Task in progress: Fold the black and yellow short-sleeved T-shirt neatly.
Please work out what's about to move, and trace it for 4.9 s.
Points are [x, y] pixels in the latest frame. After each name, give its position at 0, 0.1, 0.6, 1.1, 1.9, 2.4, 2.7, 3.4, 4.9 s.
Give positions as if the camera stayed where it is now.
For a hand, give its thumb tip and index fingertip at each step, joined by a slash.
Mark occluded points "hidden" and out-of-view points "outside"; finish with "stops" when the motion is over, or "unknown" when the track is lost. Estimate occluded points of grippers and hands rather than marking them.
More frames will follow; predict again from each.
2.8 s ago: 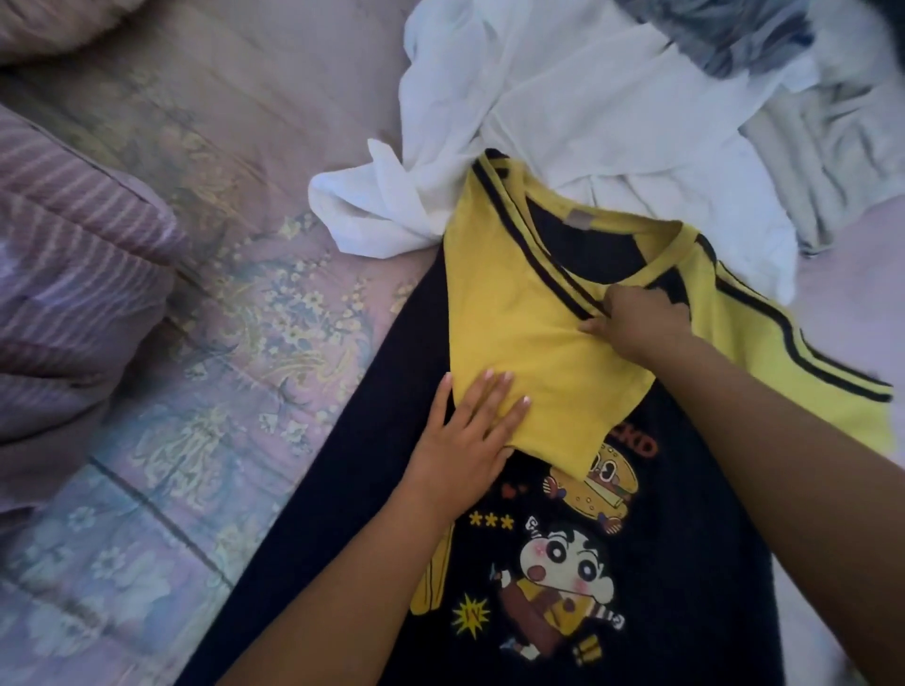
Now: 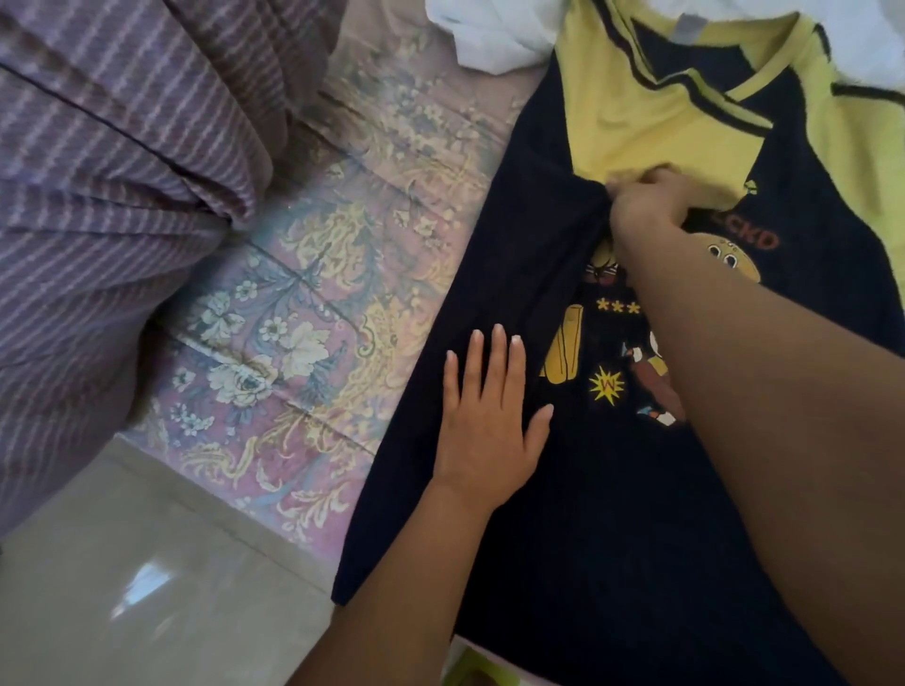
black and yellow T-shirt: [643, 354] [644, 347] [660, 318] [652, 288] [648, 276] [659, 287] [659, 292] [670, 320] [677, 322]
left hand: [534, 403]/[499, 340] [544, 401]/[507, 339] [569, 298]/[551, 241] [571, 295]/[554, 239] [611, 258]/[584, 204] [614, 254]/[586, 210] [614, 260]/[591, 209] [499, 583]/[474, 498] [694, 551]/[668, 551]
right hand: [606, 187]/[612, 190] [605, 187]/[611, 188] [723, 92]/[754, 71] [606, 50]/[633, 66] outside [681, 81]/[704, 47] [685, 76]/[690, 67] [635, 417]/[657, 358] [633, 660]/[634, 609]

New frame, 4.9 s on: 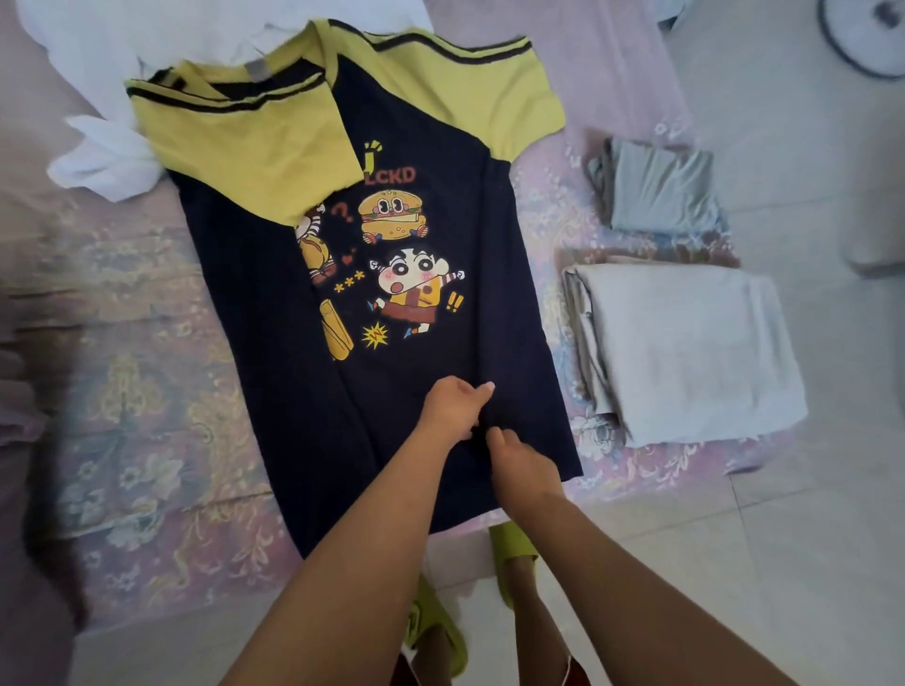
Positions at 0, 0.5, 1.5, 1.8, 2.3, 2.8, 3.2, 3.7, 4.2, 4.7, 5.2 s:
black and yellow T-shirt: [382, 269] [378, 266] [367, 225] [347, 231] [342, 239] [337, 239] [345, 244] [344, 263] [352, 285] [362, 301] [364, 300]
left hand: [486, 387]/[478, 397] [487, 315]/[479, 277] [475, 204]/[470, 186] [282, 91]/[316, 136] [274, 126]/[269, 137] [254, 109]/[256, 133] [264, 134]/[248, 151] [341, 254]/[329, 257] [479, 341]/[474, 358] [509, 387]/[515, 403] [497, 434]/[494, 433]
right hand: [498, 470]/[487, 443] [523, 353]/[509, 345] [448, 71]/[443, 66] [338, 149]/[334, 157] [392, 62]/[381, 44] [378, 32]/[393, 34] [375, 46]/[382, 27] [425, 302]/[439, 271] [534, 439]/[544, 427] [528, 468]/[519, 449] [546, 476]/[549, 436]

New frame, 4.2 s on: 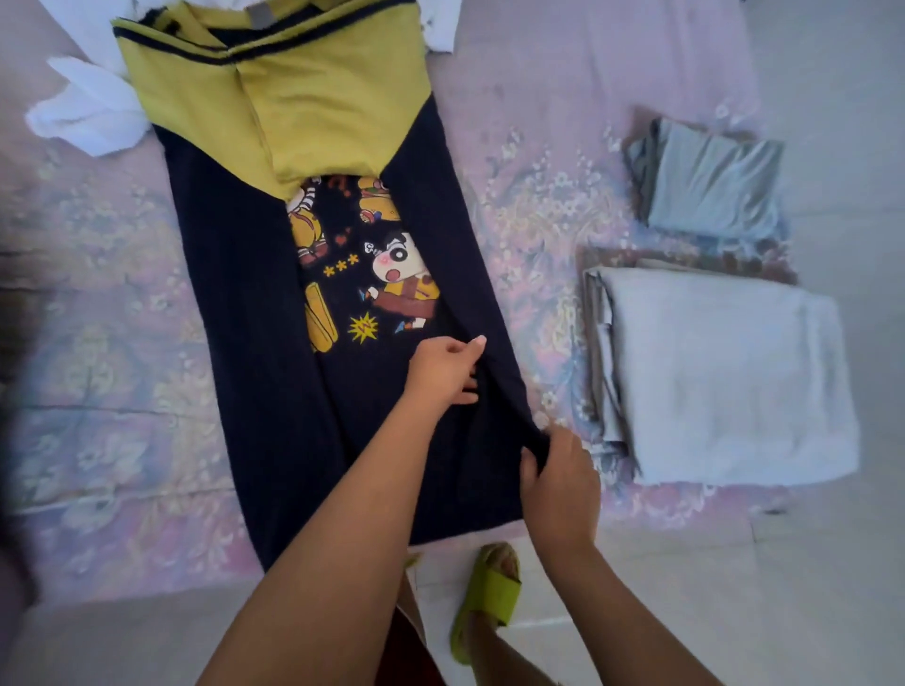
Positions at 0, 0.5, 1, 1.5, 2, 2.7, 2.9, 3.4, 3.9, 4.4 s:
black and yellow T-shirt: [339, 269] [341, 290] [347, 288] [346, 287] [344, 290] [344, 294] [346, 295] [343, 290] [346, 290] [339, 290]
left hand: [477, 343]/[471, 360] [503, 401]/[509, 418] [486, 449]/[483, 447] [469, 459]/[479, 456] [498, 463]/[508, 455] [483, 468]/[463, 446] [465, 424]/[495, 429] [499, 450]/[502, 470] [487, 510]/[474, 532] [292, 595]/[327, 505]
right hand: [527, 460]/[540, 447] [514, 496]/[506, 472] [536, 503]/[545, 458] [562, 485]/[562, 468] [531, 513]/[556, 474] [551, 505]/[529, 485] [529, 515]/[522, 503] [535, 484]/[527, 467] [514, 479]/[533, 474] [527, 525]/[495, 459]

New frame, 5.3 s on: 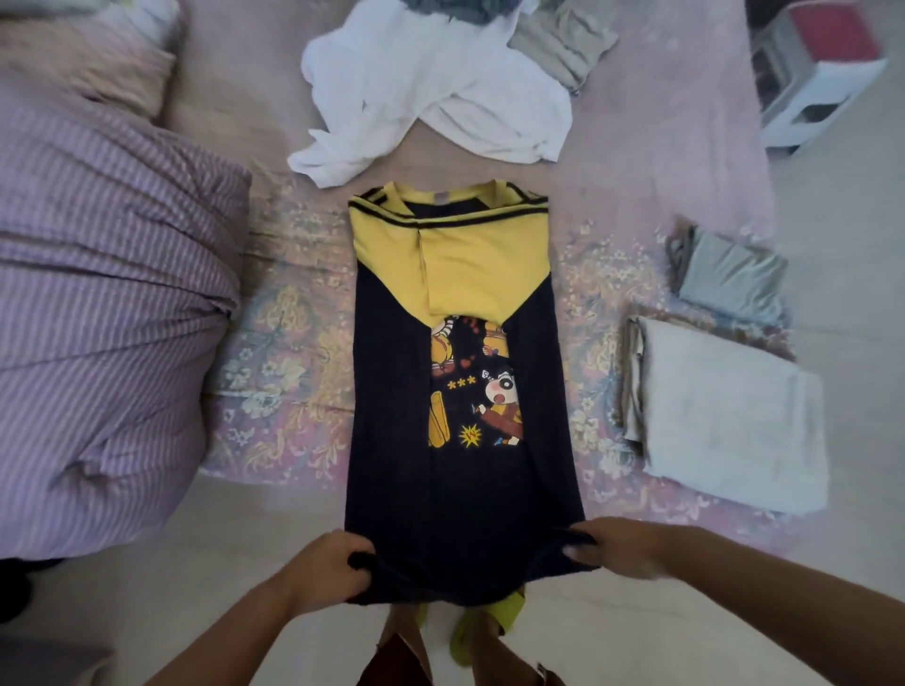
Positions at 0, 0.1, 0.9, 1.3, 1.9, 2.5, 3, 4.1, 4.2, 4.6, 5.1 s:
black and yellow T-shirt: [460, 396] [461, 390] [458, 317] [458, 314] [457, 289] [459, 298] [458, 293] [452, 307] [452, 310] [453, 268] [449, 277]
left hand: [350, 580]/[370, 586] [342, 542]/[369, 538] [365, 292]/[377, 296] [373, 271]/[377, 278] [360, 209]/[361, 219] [358, 207]/[348, 221] [435, 269]/[432, 245] [362, 393]/[375, 378] [366, 384]/[372, 380] [337, 229]/[370, 255] [347, 277]/[346, 298]
right hand: [563, 547]/[562, 547] [565, 490]/[555, 493] [553, 276]/[544, 288] [535, 266]/[531, 279] [548, 204]/[542, 220] [543, 198]/[547, 213] [497, 260]/[498, 233] [556, 389]/[527, 372] [549, 389]/[532, 379] [554, 216]/[534, 246] [536, 246]/[539, 271]

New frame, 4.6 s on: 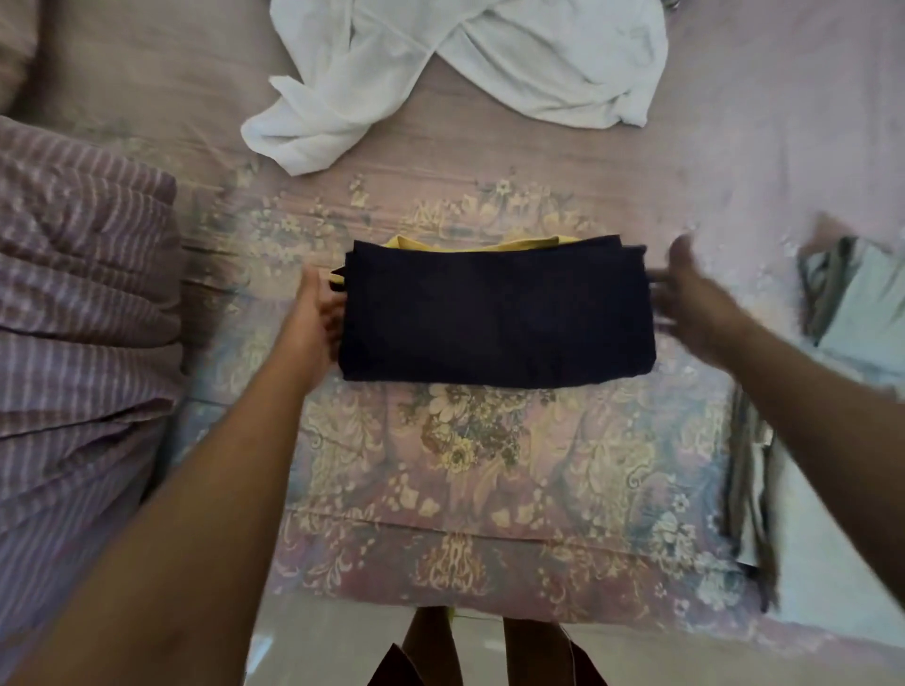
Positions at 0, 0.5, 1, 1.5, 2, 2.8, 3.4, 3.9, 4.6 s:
black and yellow T-shirt: [495, 314] [486, 320] [494, 326] [490, 329] [495, 324] [555, 318] [542, 324] [535, 327] [538, 304]
left hand: [319, 259]/[370, 288] [339, 318]/[339, 341] [475, 299]/[458, 250] [438, 351]/[421, 300] [386, 303]/[369, 300] [567, 250]/[562, 205] [610, 288]/[629, 245] [556, 328]/[559, 279] [553, 337]/[567, 317]
right hand: [659, 239]/[615, 276] [615, 271]/[612, 300] [505, 289]/[523, 238] [471, 332]/[487, 280] [459, 401]/[469, 350] [639, 329]/[638, 324] [629, 336]/[649, 331] [558, 352]/[596, 291] [614, 338]/[593, 294]

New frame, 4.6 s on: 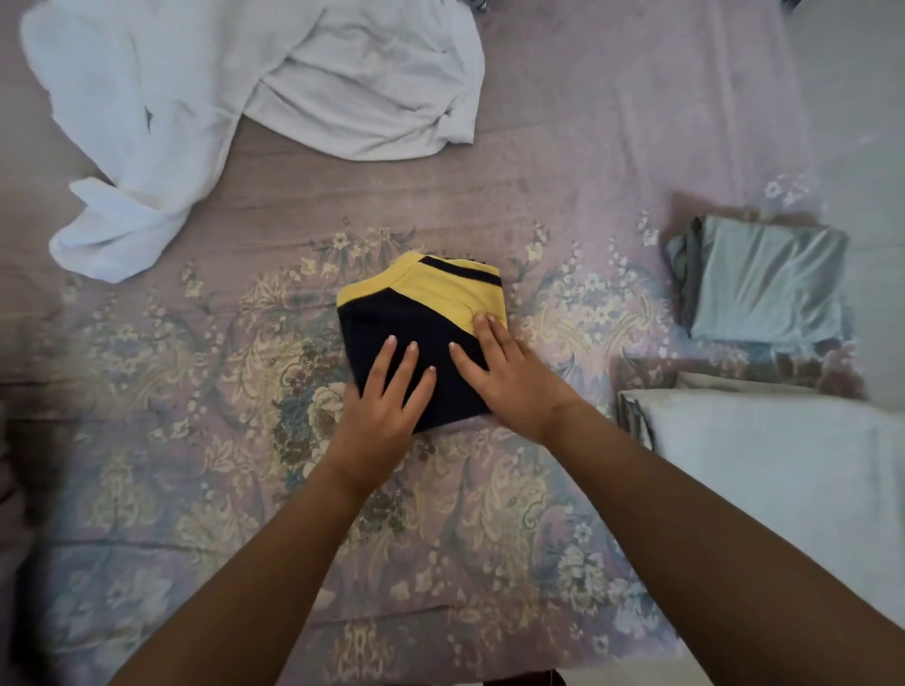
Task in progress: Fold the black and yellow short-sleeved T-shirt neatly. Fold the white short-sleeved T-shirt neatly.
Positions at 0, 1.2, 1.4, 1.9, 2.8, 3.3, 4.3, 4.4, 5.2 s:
black and yellow T-shirt: [424, 342] [588, 300] [605, 304] [626, 269] stops
white short-sleeved T-shirt: [382, 82] [382, 82] [382, 82] [383, 74] [361, 287] [351, 417] [288, 449] [259, 450] hidden
left hand: [408, 395]/[421, 369] [569, 282]/[575, 232] [441, 277]/[424, 234] [266, 288]/[240, 246] [308, 377]/[319, 357] [314, 542]/[305, 508] [248, 537]/[236, 477] [196, 537]/[183, 460] unknown
right hand: [480, 376]/[450, 335] [583, 287]/[597, 239] [589, 267]/[604, 244] [321, 168]/[325, 113] [390, 476]/[368, 443] [383, 485]/[392, 434] [382, 412]/[372, 406] [349, 401]/[349, 394] unknown

